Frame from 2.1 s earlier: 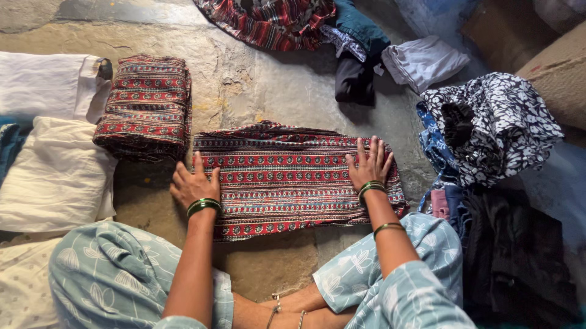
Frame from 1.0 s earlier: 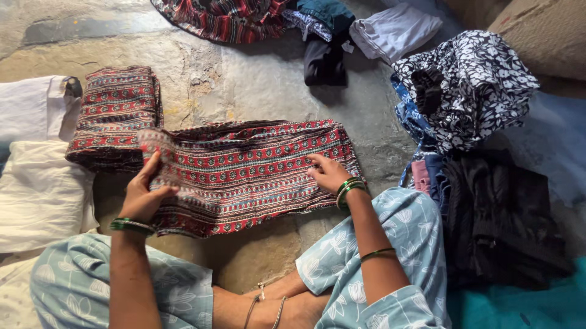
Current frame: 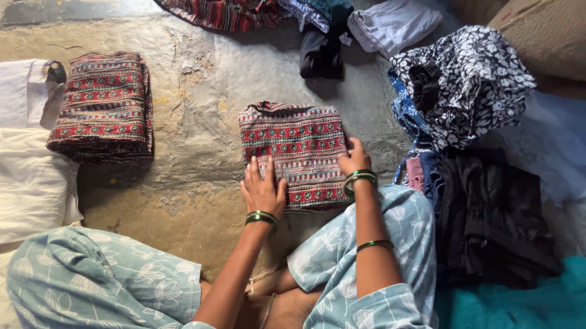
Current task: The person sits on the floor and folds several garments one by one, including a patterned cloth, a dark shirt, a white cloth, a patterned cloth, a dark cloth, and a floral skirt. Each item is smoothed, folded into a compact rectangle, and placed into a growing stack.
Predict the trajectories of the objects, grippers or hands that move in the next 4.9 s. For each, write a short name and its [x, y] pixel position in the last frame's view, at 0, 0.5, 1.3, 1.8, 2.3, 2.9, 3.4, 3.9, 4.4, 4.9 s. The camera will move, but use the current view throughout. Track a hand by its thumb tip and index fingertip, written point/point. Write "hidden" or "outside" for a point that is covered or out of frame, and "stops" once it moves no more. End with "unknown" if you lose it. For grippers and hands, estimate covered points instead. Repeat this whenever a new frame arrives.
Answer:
red patterned cloth: [295, 155] [278, 169] [318, 174] [276, 167] [275, 171] [284, 164] [257, 173] [239, 173] [268, 155] [277, 160]
left hand: [284, 180]/[269, 157] [251, 202]/[220, 166] [218, 187]/[220, 182] [213, 182]/[224, 185] [230, 186]/[227, 180] [189, 187]/[185, 161] [187, 192]/[180, 162] [184, 189]/[178, 155] [284, 162]/[274, 122] [319, 175]/[304, 131]
right hand: [340, 153]/[352, 138] [306, 177]/[330, 164] [330, 163]/[324, 162] [200, 191]/[237, 164] [237, 174]/[245, 157] [384, 153]/[381, 141] [335, 155]/[344, 130] [264, 184]/[264, 157] [315, 140]/[296, 144] [313, 149]/[311, 141]

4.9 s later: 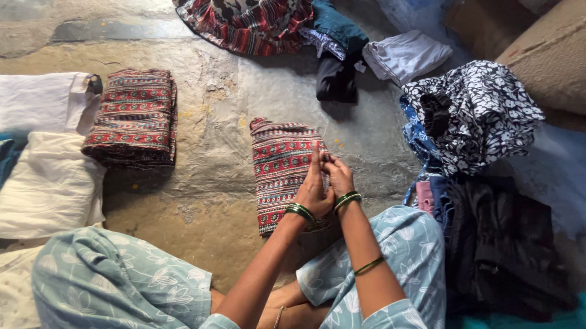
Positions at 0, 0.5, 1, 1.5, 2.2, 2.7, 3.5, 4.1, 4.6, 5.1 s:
red patterned cloth: [287, 174] [290, 181] [286, 185] [312, 184] [320, 195] [273, 179] [209, 202] [221, 197] hidden hidden
red patterned folded garment: [134, 117] [134, 117] [133, 121] [198, 172] [223, 199] [176, 211] [134, 198] [138, 189] [208, 192] [212, 195]
left hand: [328, 189]/[315, 147] [286, 192]/[289, 185] [171, 157]/[158, 132] [236, 195]/[230, 195] [239, 196]/[243, 181] [120, 210]/[130, 177] [112, 203]/[112, 176] [124, 192]/[122, 158] [251, 209]/[238, 166] [216, 188]/[215, 164]
right hand: [323, 165]/[320, 157] [304, 192]/[318, 188] [308, 194]/[305, 192] [334, 196]/[331, 192] [336, 201]/[335, 194] [304, 180]/[296, 182] [237, 204]/[232, 208] [239, 201]/[242, 191] [247, 187]/[245, 181] [246, 183]/[246, 182]

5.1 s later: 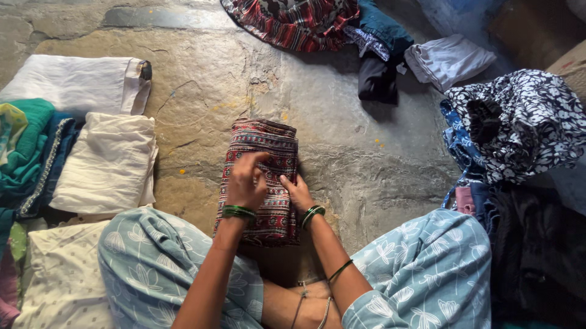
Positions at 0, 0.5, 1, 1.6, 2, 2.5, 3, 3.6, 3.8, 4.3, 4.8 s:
red patterned folded garment: [259, 181] [254, 183] [251, 177] [212, 120] [179, 91] [178, 85] stops
dark T-shirt: [377, 80] [377, 80] [377, 80] [377, 80] [377, 80] [377, 80] [369, 81] [343, 83] [270, 143] [305, 241] [303, 151]
left hand: [260, 175]/[261, 152] [288, 184]/[277, 151] [285, 174]/[274, 145] [198, 159]/[189, 151] [209, 166]/[194, 160] [252, 183]/[222, 157] [263, 201]/[229, 159] [263, 203]/[231, 161] [243, 146]/[232, 130] [310, 208]/[319, 187] [249, 103]/[240, 100]
right hand: [284, 174]/[281, 173] [282, 197]/[305, 187] [275, 206]/[292, 196] [240, 139]/[252, 123] [197, 113]/[219, 98] [248, 163]/[247, 140] [350, 103]/[366, 90] [337, 65]/[337, 63] [309, 116]/[308, 110] [349, 197]/[336, 157] [384, 79]/[381, 66]

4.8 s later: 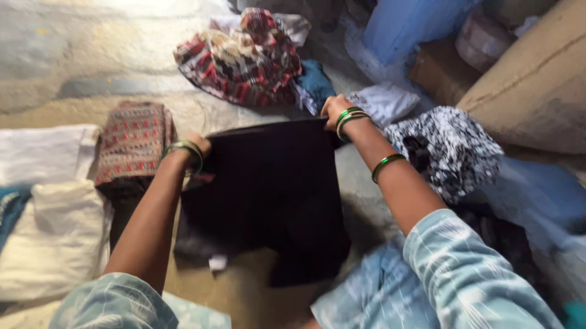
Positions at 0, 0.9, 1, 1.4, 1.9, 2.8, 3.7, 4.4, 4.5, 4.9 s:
dark T-shirt: [266, 196] [281, 193] [282, 199] [275, 196] [274, 199] [285, 199] [283, 228] [248, 69] [246, 41] [265, 179]
left hand: [210, 154]/[202, 152] [276, 289]/[283, 281] [286, 295]/[295, 286] [265, 259]/[267, 249] [278, 261]/[275, 252] [174, 214]/[171, 212] [124, 246]/[116, 241] outside outside [191, 232]/[193, 226]
right hand: [330, 127]/[326, 116] [342, 222]/[346, 203] [317, 228]/[320, 214] [265, 263]/[270, 248] [287, 246]/[282, 237] [287, 294]/[289, 258] [413, 265]/[373, 254] [379, 43]/[364, 22] [387, 43]/[376, 24] [353, 216]/[332, 206]

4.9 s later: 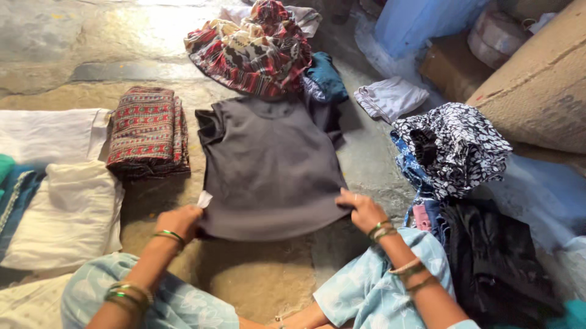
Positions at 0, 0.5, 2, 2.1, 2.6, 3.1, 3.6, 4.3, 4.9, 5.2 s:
dark T-shirt: [270, 169] [272, 217] [268, 191] [267, 190] [261, 202] [257, 202] [260, 203] [254, 204] [265, 202] [265, 201]
left hand: [196, 221]/[198, 215] [171, 285]/[184, 277] [213, 248]/[224, 214] [210, 237]/[223, 211] [169, 166]/[172, 156] [186, 186]/[159, 174] [163, 188]/[156, 196] [165, 195]/[160, 206] [248, 212]/[240, 180] [201, 216]/[169, 213]
right hand: [357, 210]/[336, 199] [385, 250]/[372, 251] [332, 238]/[313, 206] [339, 236]/[313, 205] [370, 171]/[359, 163] [331, 181]/[340, 164] [344, 184]/[350, 184] [308, 177]/[308, 167] [310, 194]/[312, 178] [320, 203]/[344, 191]

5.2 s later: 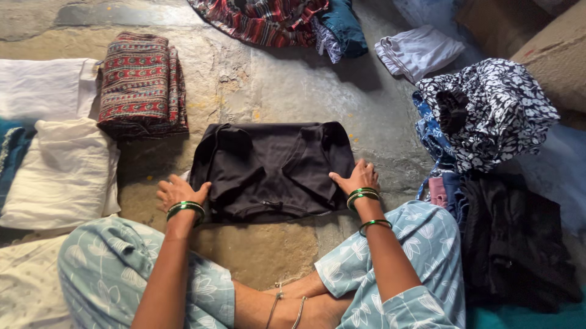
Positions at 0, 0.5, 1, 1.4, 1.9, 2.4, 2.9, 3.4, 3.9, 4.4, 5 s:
dark T-shirt: [273, 171] [272, 172] [270, 176] [242, 173] [240, 177] [238, 186] [261, 194] [139, 265] outside outside outside
left hand: [206, 185]/[173, 179] [205, 177]/[194, 183] [216, 165]/[210, 154] [211, 170]/[218, 176] [203, 190]/[184, 176] [237, 162]/[211, 142] [247, 176]/[230, 177] [60, 266]/[79, 228] outside outside outside
right hand: [332, 176]/[359, 164] [336, 176]/[350, 167] [325, 157]/[325, 143] [199, 200]/[193, 184] [232, 168]/[236, 141] [238, 195]/[252, 162] [259, 194]/[278, 186] [213, 246]/[185, 238] outside outside outside

